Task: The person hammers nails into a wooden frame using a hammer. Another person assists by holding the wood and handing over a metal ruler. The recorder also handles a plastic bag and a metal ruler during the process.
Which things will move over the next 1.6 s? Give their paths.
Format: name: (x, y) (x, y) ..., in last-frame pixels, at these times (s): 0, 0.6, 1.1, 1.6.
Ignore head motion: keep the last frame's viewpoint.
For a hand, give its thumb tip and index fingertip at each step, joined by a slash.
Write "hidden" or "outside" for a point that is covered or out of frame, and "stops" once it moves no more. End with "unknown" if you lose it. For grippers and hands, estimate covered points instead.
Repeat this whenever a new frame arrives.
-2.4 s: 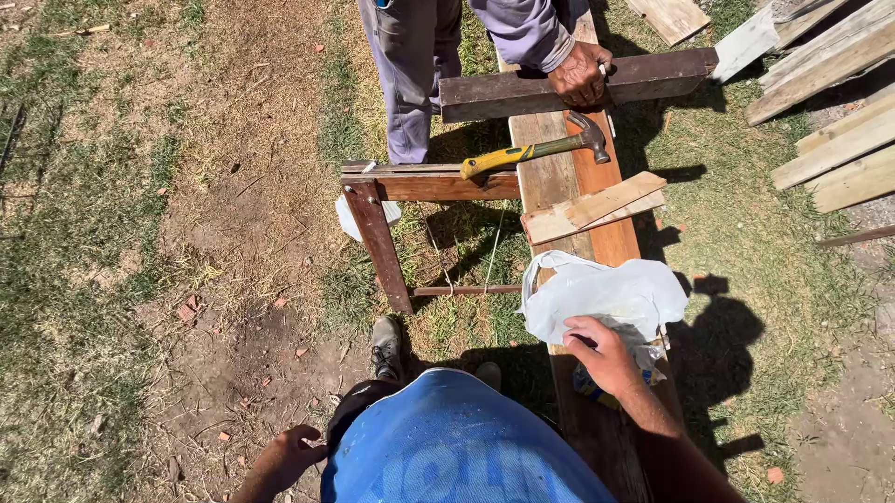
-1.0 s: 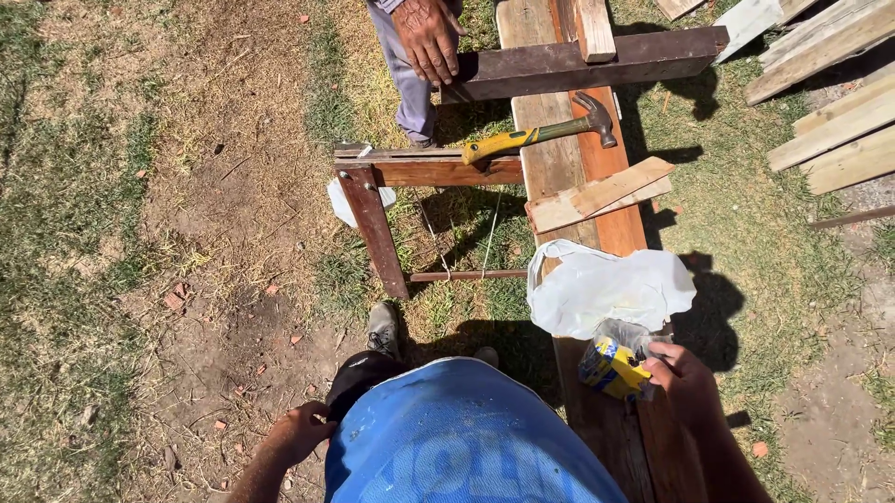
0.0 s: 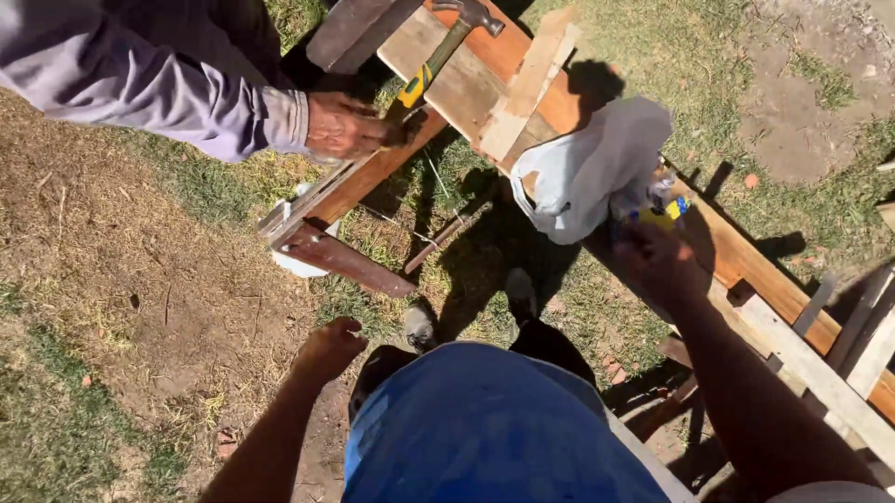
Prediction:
white plastic bag: (590, 170) (608, 157) (623, 167) (616, 164)
long grey wooden slat: (808, 366) (808, 366) (819, 390) (805, 296)
left hand: (372, 341)/(359, 331) (625, 208)/(631, 188) (622, 255)/(629, 237) (527, 327)/(536, 307)
right hand: (621, 254)/(628, 228) (656, 254)/(659, 220) (780, 394)/(802, 368) (766, 284)/(757, 259)

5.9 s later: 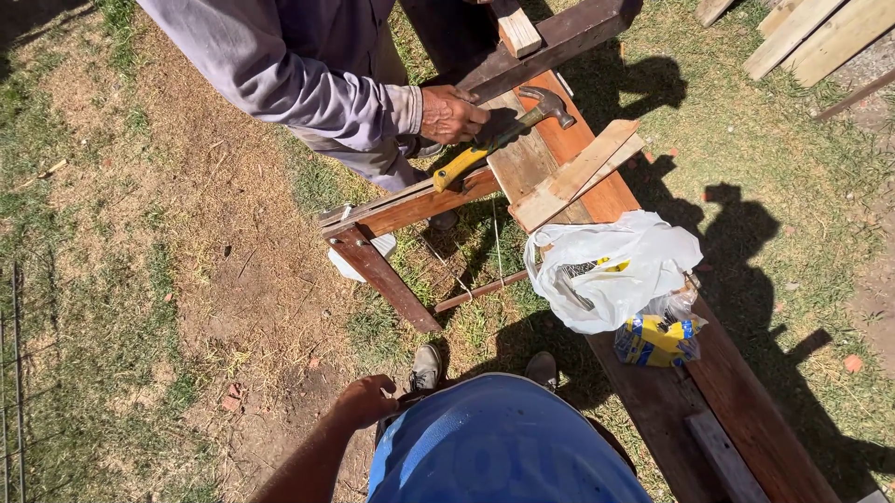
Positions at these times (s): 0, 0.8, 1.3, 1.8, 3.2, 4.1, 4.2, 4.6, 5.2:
long grey wooden slat: hidden hidden hidden (728, 464) outside (738, 476) (733, 470) (722, 458) (717, 453)
left hand: (395, 406)/(391, 393) (399, 401)/(395, 388) (401, 403)/(398, 393) (404, 418)/(406, 401) (359, 442)/(358, 433) (397, 465)/(391, 451) (402, 459)/(398, 449) (412, 478)/(409, 464) (411, 461)/(407, 447)

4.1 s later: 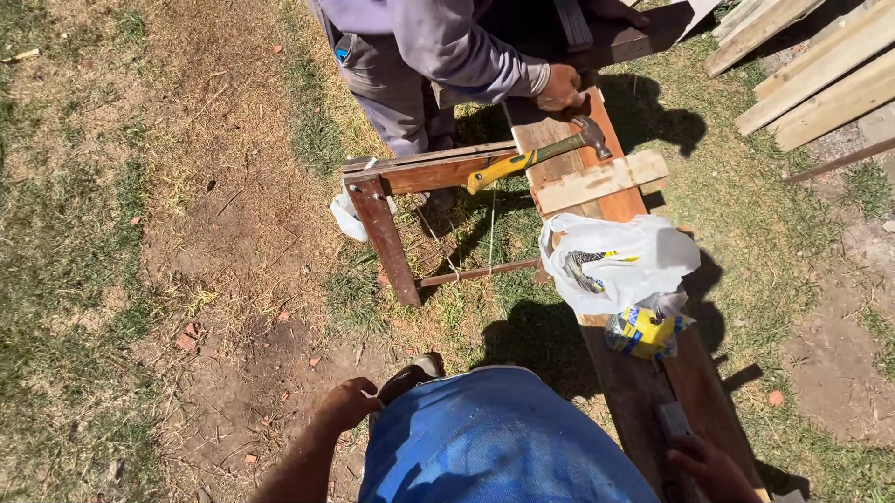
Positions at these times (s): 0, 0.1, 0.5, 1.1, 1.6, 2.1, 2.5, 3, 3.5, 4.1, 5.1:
long grey wooden slat: (688, 458) (684, 453) (675, 443) (672, 438) (674, 436) (669, 438) (669, 441) (672, 443) stops
left hand: (382, 406)/(376, 395) (389, 401)/(385, 393) (398, 419)/(393, 408) (400, 402)/(395, 391) (398, 425)/(391, 413) (404, 416)/(398, 408) (403, 419)/(397, 411) (404, 421)/(397, 412) stops
right hand: (667, 452)/(666, 437) (666, 450)/(664, 434) (672, 429)/(670, 429) (666, 421)/(668, 429) (672, 419)/(679, 434) (674, 434)/(681, 443) stops

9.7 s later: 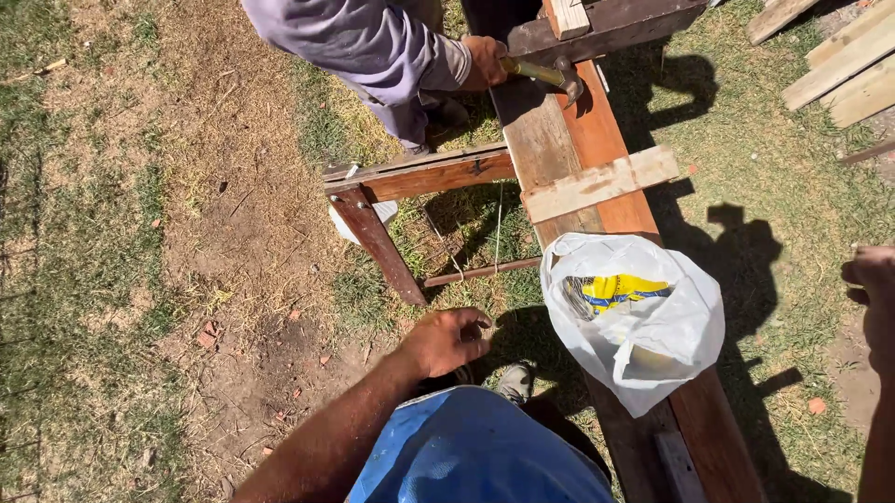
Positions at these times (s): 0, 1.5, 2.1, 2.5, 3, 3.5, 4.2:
white plastic bag: (632, 316) (624, 229) (603, 255) stops
long grey wooden slat: (680, 468) (735, 125) (644, 138) (667, 138) (629, 119) (621, 137) (622, 137)
left hand: (485, 345)/(487, 325) (559, 226)/(558, 226) (648, 151)/(581, 179) (672, 167)/(638, 187) (622, 132)/(584, 150) (613, 138)/(583, 144) (612, 137)/(581, 145)

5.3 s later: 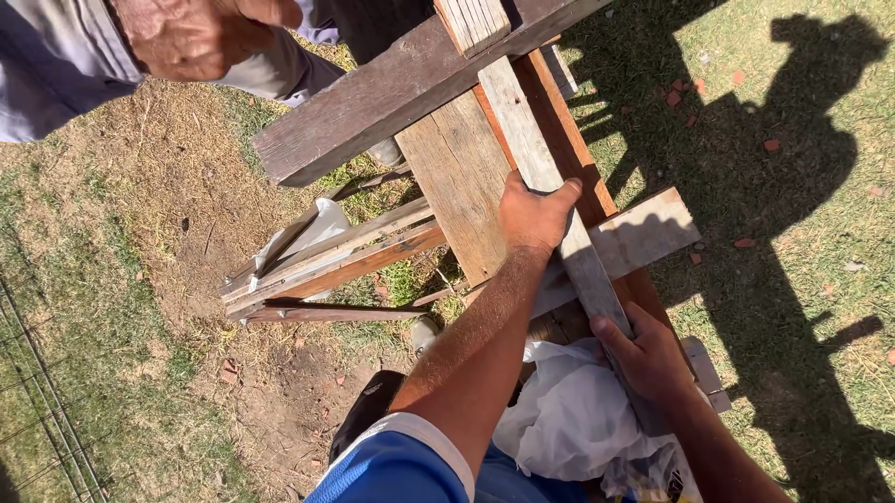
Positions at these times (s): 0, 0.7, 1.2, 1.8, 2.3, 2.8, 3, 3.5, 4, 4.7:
long grey wooden slat: (573, 245) (575, 245) (576, 245) (574, 245) (572, 243) (572, 245) (572, 245) (579, 248) (760, 309) (577, 344)
left hand: (580, 188)/(541, 182) (579, 188)/(541, 183) (579, 187)/(542, 183) (579, 188)/(542, 184) (579, 188)/(542, 182) (578, 187)/(540, 182) (581, 188)/(541, 184) (559, 219)/(511, 182) (379, 419)/(379, 389) (316, 479)/(319, 458)
right hand: (591, 316)/(608, 340) (592, 317)/(609, 340) (589, 318)/(609, 339) (591, 317)/(608, 337) (590, 317)/(607, 338) (592, 316)/(606, 338) (591, 317)/(604, 338) (593, 309)/(605, 326) (685, 401)/(697, 397) outside/(641, 482)

